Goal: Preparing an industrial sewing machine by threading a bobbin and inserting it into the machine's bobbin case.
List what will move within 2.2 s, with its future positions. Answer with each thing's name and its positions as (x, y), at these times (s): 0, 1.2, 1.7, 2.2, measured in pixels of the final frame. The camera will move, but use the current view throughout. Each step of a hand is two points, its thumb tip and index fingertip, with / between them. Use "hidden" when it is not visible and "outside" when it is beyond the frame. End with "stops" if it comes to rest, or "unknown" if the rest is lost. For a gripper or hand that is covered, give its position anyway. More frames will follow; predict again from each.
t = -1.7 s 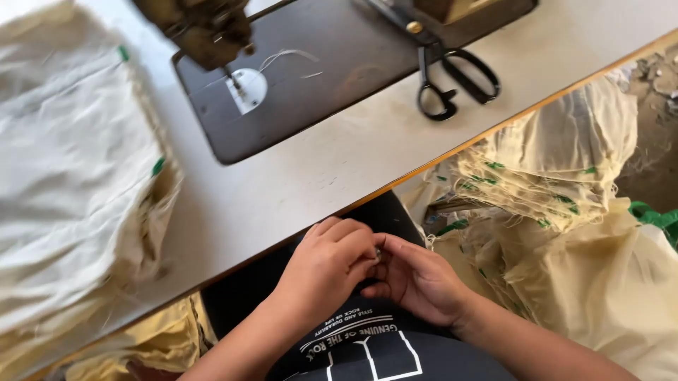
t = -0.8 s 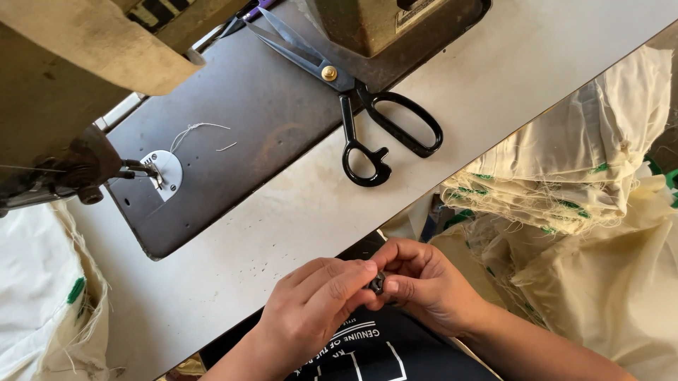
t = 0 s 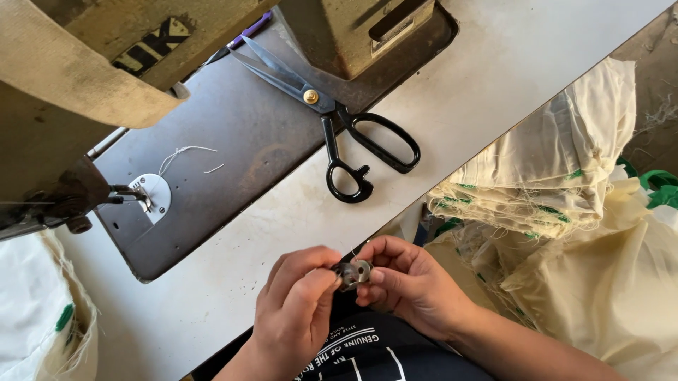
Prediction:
dark metal bobbin case: (346, 275) hidden hidden (227, 261)
metal bobbin: (362, 272) (473, 39) stops
right hand: (372, 275)/(360, 261) outside outside (338, 192)/(357, 137)

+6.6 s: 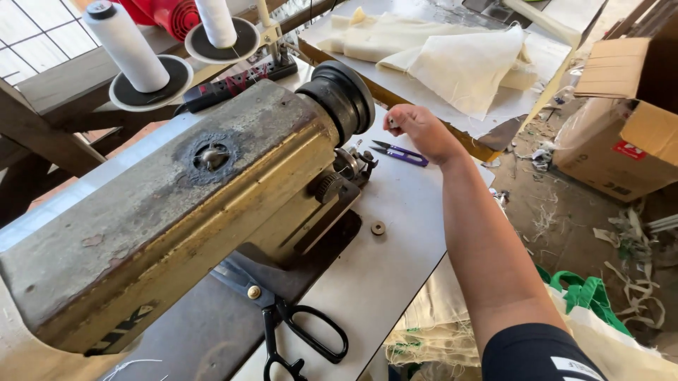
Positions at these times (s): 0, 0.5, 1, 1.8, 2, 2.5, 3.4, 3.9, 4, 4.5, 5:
metal bobbin: (377, 228) (377, 228) (377, 228) (377, 228) (377, 228) (373, 196) (366, 143) (360, 149) stops
metal bobbin with white thread: (393, 123) hidden hidden outside stops
right hand: (389, 109)/(383, 130) (406, 194)/(389, 185) outside (419, 240)/(419, 222) (423, 234)/(405, 192) (398, 154)/(389, 144) (370, 141)/(361, 140) (366, 146)/(361, 143) (362, 140)/(364, 144) (379, 135)/(378, 136) (363, 147)/(366, 157)

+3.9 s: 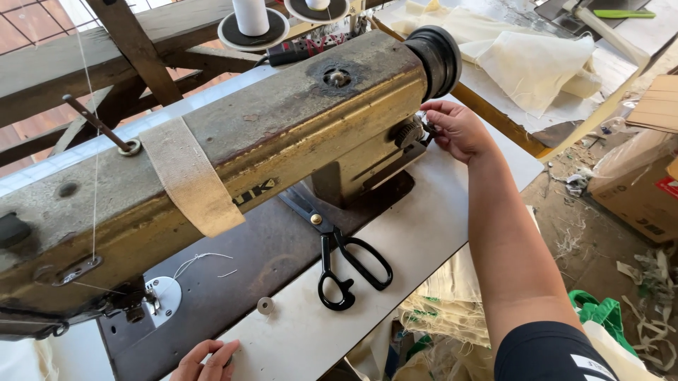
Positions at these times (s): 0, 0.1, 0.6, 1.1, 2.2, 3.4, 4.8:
left hand: (233, 371)/(239, 345) (232, 374)/(238, 347) (226, 376)/(237, 348) (224, 365)/(234, 343) (224, 374)/(234, 344) (222, 365)/(235, 343) (221, 361)/(231, 340)
right hand: (426, 113)/(422, 111) (423, 109)/(424, 113) (440, 105)/(439, 106) (423, 115)/(423, 125) (433, 113)/(427, 107) (446, 103)/(438, 111) (472, 101)/(462, 101)

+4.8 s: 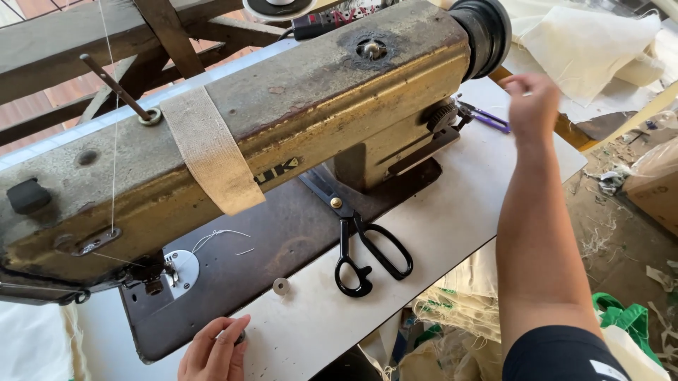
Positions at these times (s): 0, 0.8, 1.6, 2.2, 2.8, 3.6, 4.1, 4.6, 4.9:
right hand: (513, 83)/(502, 83) (464, 99)/(467, 114) (478, 88)/(497, 89) (458, 96)/(455, 94) (591, 86)/(569, 93) (519, 75)/(521, 87) (647, 112)/(663, 121) unknown

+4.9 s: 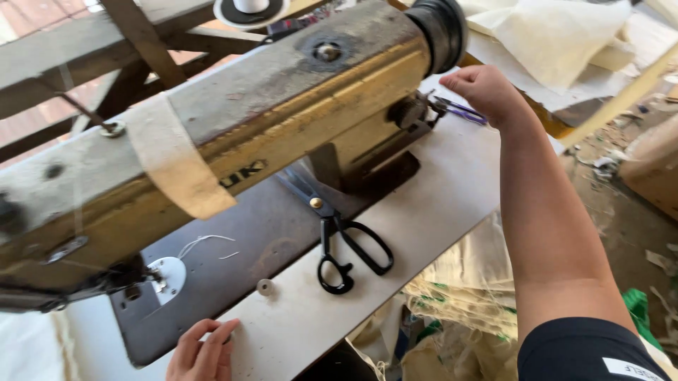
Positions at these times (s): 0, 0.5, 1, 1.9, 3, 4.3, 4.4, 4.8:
purple thread snips: (461, 111) (461, 111) (461, 111) (457, 110) (459, 151) stops
left hand: (218, 340)/(234, 325) (234, 344)/(243, 325) (220, 342)/(239, 324) (220, 342)/(227, 318) (234, 348)/(242, 324) outside outside outside
right hand: (444, 81)/(449, 95) (476, 68)/(476, 70) (550, 14)/(541, 19) (475, 113)/(482, 101) (454, 95)/(455, 96) outside outside outside

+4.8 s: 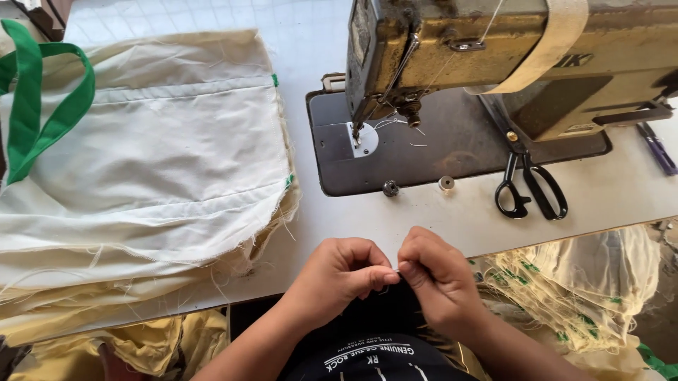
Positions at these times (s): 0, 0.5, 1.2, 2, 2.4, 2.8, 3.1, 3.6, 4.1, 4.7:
metal bobbin: hidden hidden hidden hidden hidden hidden hidden (386, 261) (376, 275) (377, 281)
left hand: (400, 278)/(385, 284) (396, 285)/(390, 273) (388, 289)/(387, 287) (386, 301)/(387, 298) (306, 340)/(305, 312) (388, 313)/(386, 307) (370, 291)/(364, 296) (358, 283)/(353, 290) (365, 285)/(361, 294) (368, 286)/(366, 290)
right hand: (401, 261)/(406, 278) (394, 270)/(408, 294) (391, 278)/(396, 284) (411, 279)/(414, 294) (404, 280)/(413, 302) (391, 301)/(399, 322) (407, 253)/(391, 283) (395, 265)/(380, 249) (393, 274)/(378, 261) (388, 283)/(375, 267)

